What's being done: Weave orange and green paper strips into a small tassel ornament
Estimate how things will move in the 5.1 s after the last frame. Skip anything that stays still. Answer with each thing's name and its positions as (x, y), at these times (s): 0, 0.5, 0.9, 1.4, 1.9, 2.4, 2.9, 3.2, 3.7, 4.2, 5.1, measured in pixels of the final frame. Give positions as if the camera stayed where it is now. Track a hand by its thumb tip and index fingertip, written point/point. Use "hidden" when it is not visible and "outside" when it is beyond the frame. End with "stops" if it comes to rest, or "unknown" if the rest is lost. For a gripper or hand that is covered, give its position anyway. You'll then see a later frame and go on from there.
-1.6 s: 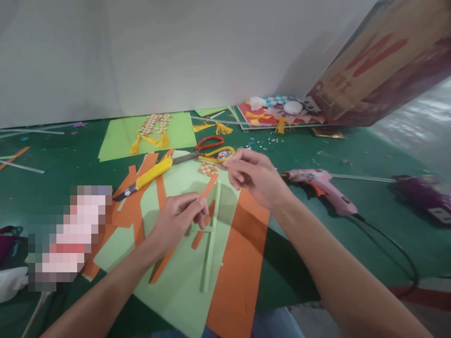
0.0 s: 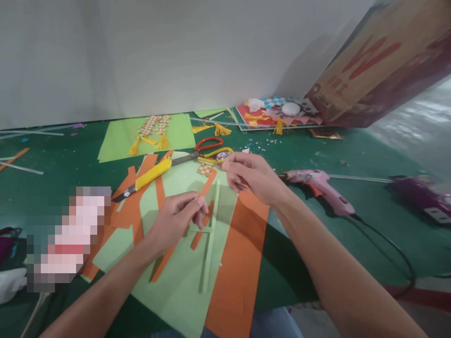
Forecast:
long orange paper strip: (185, 225) (211, 194) (264, 140) (195, 239) (186, 252) stops
pink hot glue gun: (318, 185) (318, 185) (318, 185) (318, 185) (318, 185) (318, 185) (308, 171) (290, 162) stops
red and yellow handled scissors: (204, 152) (204, 152) (204, 152) (204, 152) (204, 152) (204, 152) (204, 152) (204, 152) (197, 158) (179, 163) (146, 174)
yellow utility knife: (146, 178) (146, 178) (146, 178) (146, 178) (146, 178) (146, 178) (146, 178) (146, 178) (146, 181) (145, 174) (206, 197)
left hand: (204, 198)/(205, 217) (209, 201)/(209, 222) (169, 174)/(174, 189) (163, 171)/(150, 203) (203, 225)/(179, 251) (214, 239)/(201, 254) (209, 232)/(195, 248) (201, 225)/(193, 240) (151, 182)/(150, 170) (149, 171)/(150, 159) (194, 206)/(203, 194)
right hand: (220, 170)/(226, 176) (232, 150)/(251, 168) (311, 107)/(313, 136) (195, 185)/(214, 196) (209, 185)/(227, 197) (344, 201)/(345, 209) (320, 186)/(329, 200) (302, 174)/(309, 185) (212, 155)/(204, 154) unknown

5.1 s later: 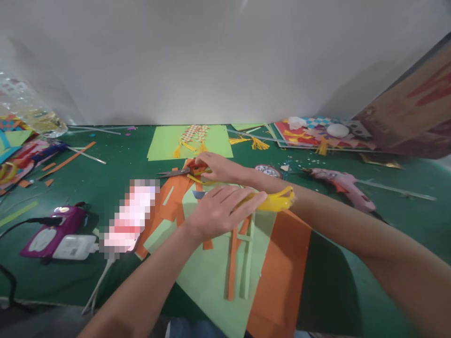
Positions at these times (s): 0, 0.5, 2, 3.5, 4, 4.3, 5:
long light green paper strip: (249, 248) (249, 248) (249, 248) (243, 205) stops
yellow utility knife: (254, 200) (252, 205) (268, 199) (324, 261) (319, 278) (315, 278) (313, 281)
left hand: (249, 206)/(262, 195) (256, 208)/(258, 209) (256, 253)/(251, 227) (260, 244)/(245, 234) (260, 242)/(246, 238) (261, 244)/(247, 237) (259, 242)/(246, 243)
right hand: (203, 172)/(196, 167) (254, 191)/(244, 179) (265, 207)/(268, 209) (336, 267)/(310, 246) (343, 284)/(309, 264) (335, 283)/(306, 266) (339, 292)/(309, 274)

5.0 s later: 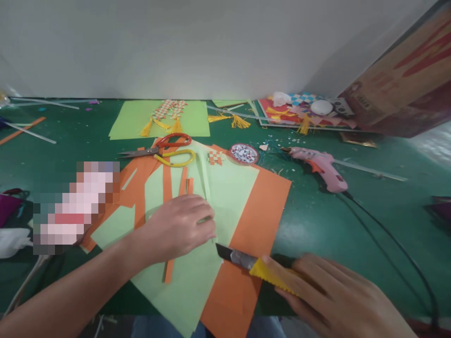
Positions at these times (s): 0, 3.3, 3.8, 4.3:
yellow utility knife: (266, 270) hidden hidden (252, 281)
left hand: (216, 230)/(204, 231) (213, 234)/(210, 238) (212, 238)/(212, 239) (212, 238)/(215, 238)

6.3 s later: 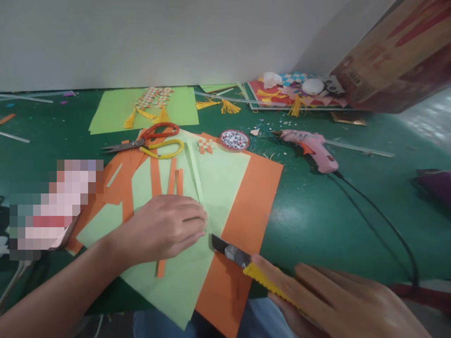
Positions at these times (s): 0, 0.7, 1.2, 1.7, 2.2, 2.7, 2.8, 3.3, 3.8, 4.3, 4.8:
yellow utility knife: hidden (256, 272) (259, 272) (256, 272) (254, 272) (254, 270) (254, 266) (245, 255) (247, 257) (245, 253) (246, 250)
left hand: (206, 229)/(204, 229) (207, 227)/(205, 226) (201, 222)/(202, 228) (200, 221)/(202, 228) (201, 222)/(202, 228) (200, 221)/(201, 228) (200, 221)/(201, 228) (199, 220)/(202, 227) (204, 224)/(202, 223) (204, 226)/(205, 216) (206, 226)/(206, 217)

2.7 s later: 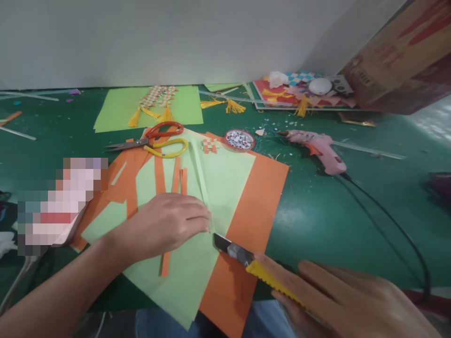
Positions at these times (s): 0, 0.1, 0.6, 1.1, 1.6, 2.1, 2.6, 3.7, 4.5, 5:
yellow utility knife: (261, 271) (261, 268) (252, 256) (253, 257) (252, 254) (253, 250) (249, 242) (253, 248) (250, 240) (245, 230)
left hand: (206, 220)/(206, 227) (206, 220)/(206, 227) (205, 219)/(207, 226) (210, 224)/(207, 222) (210, 226)/(211, 216) (212, 225)/(211, 216) (210, 222)/(211, 214) (226, 229)/(206, 205) (221, 229)/(206, 206) (221, 229)/(206, 207)
right hand: (290, 286)/(259, 263) (289, 282)/(260, 260) (274, 268)/(250, 248) (280, 271)/(254, 251) (279, 267)/(253, 246) (276, 260)/(253, 242) (267, 251)/(245, 231) (270, 258)/(249, 237) (265, 249)/(245, 229) (260, 237)/(241, 219)

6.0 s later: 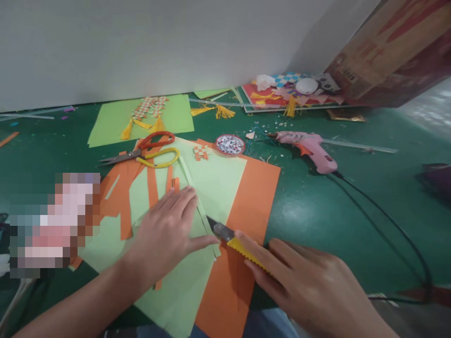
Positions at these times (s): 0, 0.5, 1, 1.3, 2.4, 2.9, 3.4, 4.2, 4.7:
long light green paper strip: (199, 203) (199, 204) (200, 205) (200, 205) (202, 214) (202, 215) (202, 215) (203, 222) (204, 231)
yellow utility knife: (242, 248) (241, 247) (242, 247) (240, 246) (237, 241) (237, 241) (234, 229) (229, 222) (233, 231)
left hand: (220, 239)/(200, 198) (221, 247)/(204, 210) (216, 233)/(205, 212) (216, 234)/(205, 212) (216, 236)/(207, 216) (217, 235)/(198, 198) (216, 235)/(198, 198) (217, 241)/(201, 203) (210, 225)/(197, 190)
right hand: (256, 257)/(237, 236) (256, 259)/(237, 237) (255, 259)/(237, 236) (252, 257)/(236, 235) (251, 251)/(233, 230) (251, 251)/(235, 231) (249, 235)/(231, 220) (242, 228)/(228, 213) (246, 236)/(230, 220)

